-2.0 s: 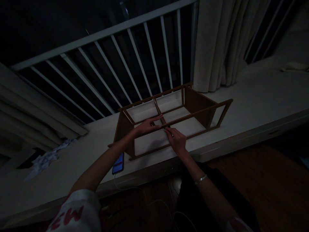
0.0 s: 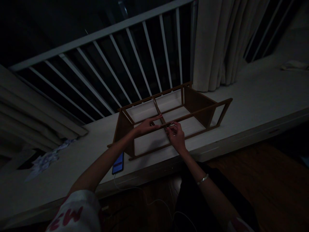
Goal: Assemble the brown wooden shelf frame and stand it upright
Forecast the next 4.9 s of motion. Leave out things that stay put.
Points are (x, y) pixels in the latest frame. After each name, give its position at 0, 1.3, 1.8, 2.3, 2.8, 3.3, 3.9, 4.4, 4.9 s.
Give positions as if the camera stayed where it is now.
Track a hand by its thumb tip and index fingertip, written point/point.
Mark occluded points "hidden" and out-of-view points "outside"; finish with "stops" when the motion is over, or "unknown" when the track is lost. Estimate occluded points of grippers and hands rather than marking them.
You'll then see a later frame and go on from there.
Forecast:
small metal hex key: (171, 126) (163, 129) (162, 128) (162, 129) (163, 129) (164, 133) stops
right hand: (169, 129)/(171, 124) (169, 133)/(163, 127) (166, 131)/(164, 128) (165, 131)/(163, 129) (166, 132)/(163, 129) (167, 132)/(166, 128) (168, 132)/(169, 129) (167, 130)/(170, 130) (166, 132)/(165, 130)

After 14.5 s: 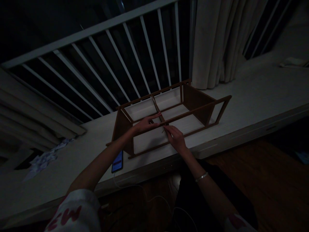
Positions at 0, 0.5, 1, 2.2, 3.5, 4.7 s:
small metal hex key: (164, 130) (163, 129) (162, 129) (164, 125) (167, 122) (170, 125)
right hand: (168, 131)/(163, 127) (169, 131)/(163, 127) (168, 131)/(163, 127) (166, 128)/(165, 127) (168, 129)/(165, 125) (170, 127)/(170, 124)

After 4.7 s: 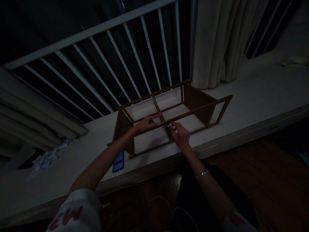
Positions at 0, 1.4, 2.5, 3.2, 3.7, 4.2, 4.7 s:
small metal hex key: (171, 125) (167, 128) (162, 129) (162, 128) (162, 126) (168, 121) (172, 123)
right hand: (170, 127)/(171, 124) (168, 127)/(168, 126) (167, 127)/(166, 125) (166, 130)/(165, 126) (166, 128)/(165, 127) (168, 125)/(167, 126) (168, 125)/(172, 122)

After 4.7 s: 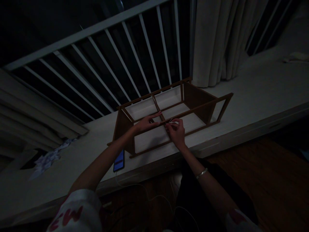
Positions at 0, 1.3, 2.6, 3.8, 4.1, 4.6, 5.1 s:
small metal hex key: (172, 122) (170, 124) (169, 127) (162, 127) stops
right hand: (168, 125)/(172, 121) (170, 126)/(169, 121) (169, 127)/(169, 125) (167, 128)/(165, 125) stops

